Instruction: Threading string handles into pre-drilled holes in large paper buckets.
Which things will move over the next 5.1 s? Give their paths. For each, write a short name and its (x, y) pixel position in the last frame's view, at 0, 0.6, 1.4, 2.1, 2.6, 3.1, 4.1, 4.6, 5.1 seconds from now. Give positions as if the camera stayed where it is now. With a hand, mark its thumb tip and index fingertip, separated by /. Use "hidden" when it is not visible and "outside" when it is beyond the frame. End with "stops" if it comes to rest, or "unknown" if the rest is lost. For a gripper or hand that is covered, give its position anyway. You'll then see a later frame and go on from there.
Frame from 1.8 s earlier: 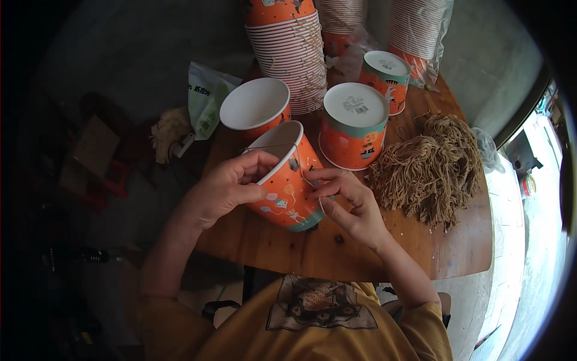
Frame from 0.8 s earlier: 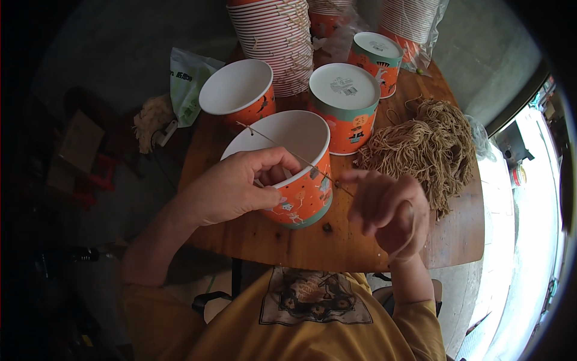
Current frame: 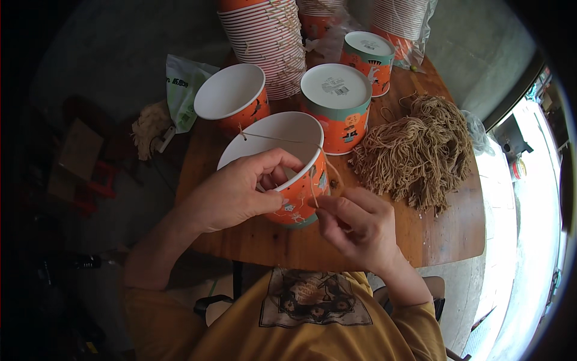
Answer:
orange paper bucket: (279, 167) (281, 167) (281, 168) (282, 189) (289, 184) (304, 188) (316, 184) stops
piece of brown twine: (321, 150) (326, 150) (330, 149) (323, 170) (325, 180) (356, 177) (362, 159) (362, 179) (358, 178)
left hand: (283, 202)/(304, 175) (288, 206)/(307, 177) (292, 209)/(312, 174) (308, 201)/(314, 195) (332, 180)/(334, 178) (361, 197)/(362, 191) (373, 202)/(371, 202) (373, 192)/(374, 191) (369, 194)/(368, 190)
right hand: (323, 211)/(318, 202) (334, 200)/(330, 191) (332, 195)/(335, 194) (354, 212)/(359, 206) (361, 180)/(338, 155) (357, 172)/(340, 155) (375, 146)/(363, 125) (368, 214)/(377, 206) (382, 217)/(375, 200)

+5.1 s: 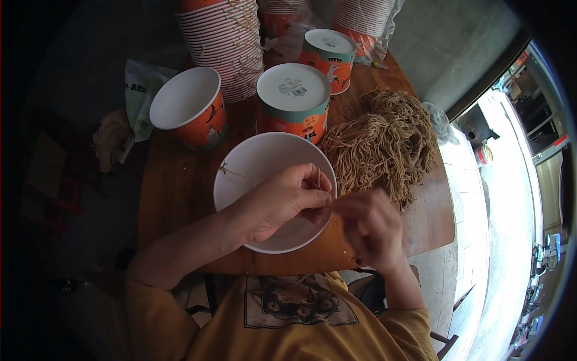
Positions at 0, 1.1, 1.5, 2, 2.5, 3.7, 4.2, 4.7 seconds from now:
orange paper bucket: (275, 191) (275, 191) (275, 191) (275, 191) (273, 188) (275, 187) (275, 187) (279, 180)
piece of brown twine: (319, 182) (265, 184) (258, 183) (259, 183) (266, 185) (263, 178) (263, 178) (274, 172)
left hand: (331, 198)/(331, 193) (329, 203)/(327, 180) (325, 191)/(327, 181) (322, 203)/(322, 195) (321, 203)/(325, 198) (321, 201)/(323, 198) (327, 198)/(329, 203) (331, 198)/(334, 201)
right hand: (347, 219)/(338, 204) (346, 208)/(348, 203) (338, 208)/(342, 199) (337, 210)/(343, 202) (339, 208)/(344, 201) stops

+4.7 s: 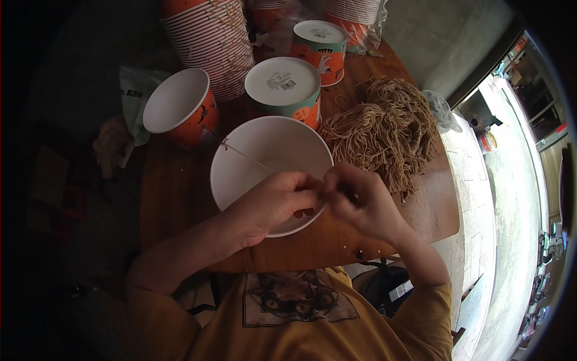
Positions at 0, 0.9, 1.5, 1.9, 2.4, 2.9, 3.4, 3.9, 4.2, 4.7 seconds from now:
orange paper bucket: (271, 176) (273, 175) (273, 176) (274, 175) (273, 175) (260, 177) stops
piece of brown twine: (266, 168) (267, 165) (272, 165) (272, 165) (269, 164) (254, 166) (260, 168) (258, 165) (252, 164) (259, 166)
left hand: (325, 192)/(329, 195) (326, 187)/(331, 192) (329, 190)/(332, 194) (330, 191)/(333, 193) (325, 200)/(321, 194) (305, 201)/(302, 194) (302, 204)/(300, 196) (299, 199)/(302, 191) (304, 205)/(303, 195) (304, 197)/(300, 189)
right hand: (335, 198)/(335, 189) (343, 203)/(340, 193) (341, 183)/(338, 185) (339, 198)/(338, 185) (332, 200)/(335, 193) (314, 211)/(317, 199) (314, 210)/(321, 202) (313, 212)/(320, 207) (312, 211)/(318, 206) (311, 212)/(315, 209)

